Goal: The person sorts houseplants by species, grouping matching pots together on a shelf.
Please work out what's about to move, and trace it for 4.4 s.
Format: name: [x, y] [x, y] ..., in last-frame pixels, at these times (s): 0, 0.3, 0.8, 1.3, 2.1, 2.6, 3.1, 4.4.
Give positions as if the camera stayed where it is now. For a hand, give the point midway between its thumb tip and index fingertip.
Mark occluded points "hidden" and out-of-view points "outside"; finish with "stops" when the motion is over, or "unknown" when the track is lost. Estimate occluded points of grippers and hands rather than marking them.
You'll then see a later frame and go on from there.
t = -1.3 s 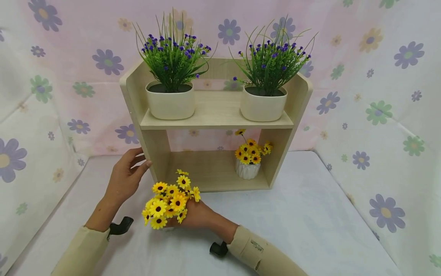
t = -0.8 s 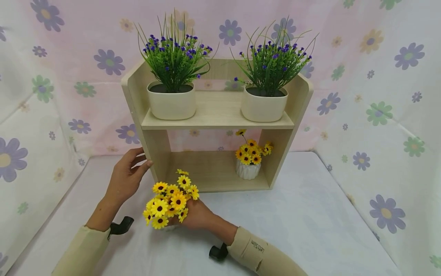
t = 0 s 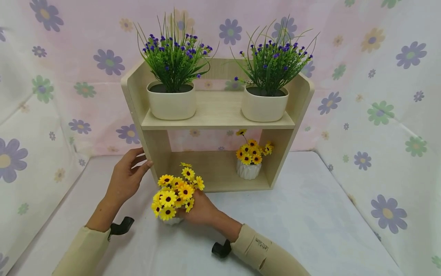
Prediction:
yellow daisies in white pot: [175, 198] [179, 190] [185, 178] [187, 170] [186, 164] [185, 161] stops
right hand: [167, 201] [172, 194] [179, 183] [181, 175] [181, 166] stops

